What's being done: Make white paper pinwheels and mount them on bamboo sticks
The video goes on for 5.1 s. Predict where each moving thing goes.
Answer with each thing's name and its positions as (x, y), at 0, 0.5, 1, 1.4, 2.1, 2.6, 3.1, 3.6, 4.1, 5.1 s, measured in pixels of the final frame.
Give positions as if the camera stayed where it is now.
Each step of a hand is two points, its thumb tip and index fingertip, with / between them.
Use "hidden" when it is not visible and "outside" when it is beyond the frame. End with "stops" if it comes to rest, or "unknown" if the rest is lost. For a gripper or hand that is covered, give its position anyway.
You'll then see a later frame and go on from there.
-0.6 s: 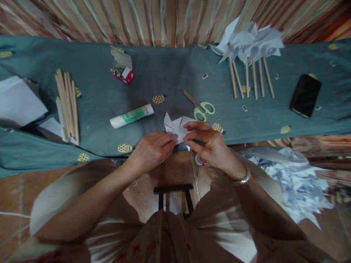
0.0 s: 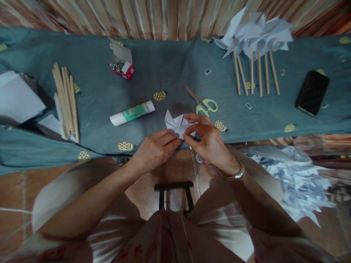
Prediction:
left hand: (177, 145)/(181, 141) (177, 145)/(181, 143) (176, 145)/(179, 143) (175, 144)/(179, 142) (176, 145)/(180, 142) (176, 145)/(180, 143) (178, 144)/(179, 144) (174, 141)/(177, 139) (169, 134)/(171, 132) (176, 141)/(179, 136)
right hand: (187, 134)/(185, 138) (187, 134)/(187, 138) (184, 131)/(178, 132) (183, 132)/(180, 132) (183, 132)/(180, 133) (183, 136)/(176, 133) (182, 138)/(173, 133) (189, 135)/(179, 129) (199, 131)/(188, 126) (187, 137)/(183, 137)

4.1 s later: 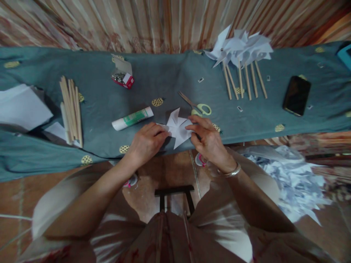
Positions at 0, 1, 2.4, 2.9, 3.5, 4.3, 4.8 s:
left hand: (167, 137)/(169, 135) (174, 143)/(176, 139) (174, 145)/(176, 142) (173, 143)/(177, 142) stops
right hand: (195, 134)/(184, 129) (184, 139)/(180, 140) (179, 136)/(177, 136) (179, 137)/(177, 139) (179, 138)/(176, 139) (179, 138)/(173, 135) (181, 137)/(172, 134)

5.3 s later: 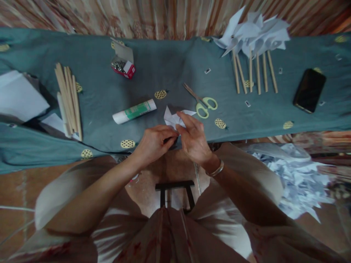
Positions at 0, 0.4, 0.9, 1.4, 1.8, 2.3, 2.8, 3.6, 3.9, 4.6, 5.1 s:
white paper pinwheel: (175, 121) (177, 123) (177, 121) (175, 111) (159, 120) (155, 119) (150, 122) (110, 102) (12, 80) outside outside
left hand: (174, 137)/(179, 139) (174, 137)/(179, 137) (174, 135)/(179, 135) (156, 114)/(151, 100) (162, 124)/(159, 121) (157, 123)/(155, 120) (154, 125)/(153, 122) (111, 106)/(114, 107) (22, 80)/(35, 90) outside outside
right hand: (182, 133)/(171, 127) (188, 127)/(183, 113) (185, 124)/(186, 107) (184, 113)/(189, 95) (168, 119)/(172, 97) (159, 116)/(169, 95) (148, 124)/(155, 108) (150, 104)/(155, 98) (142, 103)/(147, 99) (111, 90)/(107, 90) (117, 66)/(118, 70)

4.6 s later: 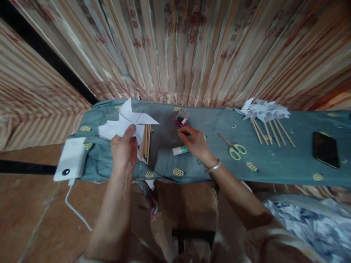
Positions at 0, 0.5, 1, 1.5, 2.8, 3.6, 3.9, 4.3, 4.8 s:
white paper pinwheel: (133, 123) (142, 123) (149, 122) (152, 122) (160, 123) (161, 123) (163, 123) (176, 129) (187, 134)
metal thumbtack: hidden hidden hidden hidden hidden hidden (183, 114) (206, 124) (208, 138)
left hand: (138, 125)/(133, 126) (149, 123)/(144, 127) (157, 123)/(148, 130) (159, 124)/(150, 129) (165, 125)/(159, 125) (167, 125)/(161, 126) (167, 125)/(162, 125) (180, 130)/(175, 129) (190, 136)/(187, 135)
right hand: (181, 133)/(177, 132) (179, 118)/(177, 120) (179, 119)/(177, 121) (179, 119)/(177, 120) (179, 118)/(177, 118) (181, 117)/(178, 118) (184, 114)/(182, 116) (207, 132)/(204, 133) (209, 141)/(206, 143)

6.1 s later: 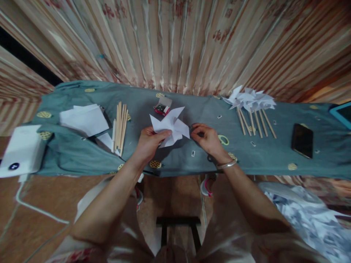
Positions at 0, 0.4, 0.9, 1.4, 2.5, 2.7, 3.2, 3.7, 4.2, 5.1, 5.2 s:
metal thumbtack: (190, 129) (182, 132) (178, 133) (178, 133) (179, 134) (179, 133) (179, 133) (178, 133) (178, 134) (178, 131) (178, 130)
left hand: (174, 132)/(170, 130) (178, 131)/(174, 127) (178, 134)/(175, 132) (179, 135)/(176, 133) (180, 136)/(177, 134) (180, 136)/(177, 133) (182, 136)/(178, 132) (181, 136)/(176, 133) (181, 137)/(176, 134) (180, 133)/(176, 131) (180, 133)/(176, 130)
right hand: (193, 133)/(192, 135) (185, 134)/(184, 134) (181, 134)/(179, 135) (182, 134)/(180, 134) (181, 135)/(181, 134) (181, 134)/(181, 134) (180, 134)/(180, 134) (179, 134)/(184, 128) (179, 135)/(180, 128) (177, 132)/(181, 131) (177, 131)/(181, 131)

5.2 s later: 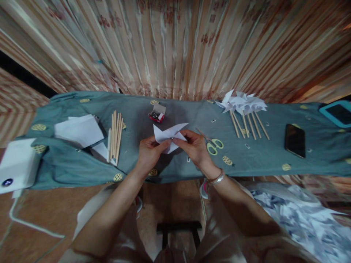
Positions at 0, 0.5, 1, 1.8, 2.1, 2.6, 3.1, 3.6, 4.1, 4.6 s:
white paper pinwheel: (171, 137) (168, 137) (168, 138) (167, 138) (169, 137) (176, 137) (179, 138) (188, 163) (185, 186) (181, 171)
metal thumbtack: (172, 139) (170, 138) (169, 139) (168, 140) (169, 138) (176, 138) (180, 138) (189, 162) hidden hidden
bamboo stick: (120, 141) (120, 141) (120, 141) (120, 141) (120, 141) (119, 142) (122, 140) (158, 153) (175, 176) (175, 178)
left hand: (173, 141)/(170, 138) (171, 140)/(167, 137) (170, 140)/(167, 137) (169, 140)/(166, 137) (161, 135)/(160, 132) (122, 136)/(122, 133) (124, 138)/(124, 134) (158, 160)/(158, 157) (177, 184)/(176, 186) (176, 181)/(176, 182)
right hand: (170, 140)/(175, 139) (169, 139)/(173, 139) (169, 139)/(172, 140) (167, 140)/(169, 140) (169, 139)/(170, 137) (177, 139)/(176, 136) (180, 139)/(180, 136) (190, 165)/(188, 162) (188, 183)/(186, 183) (191, 169)/(185, 170)

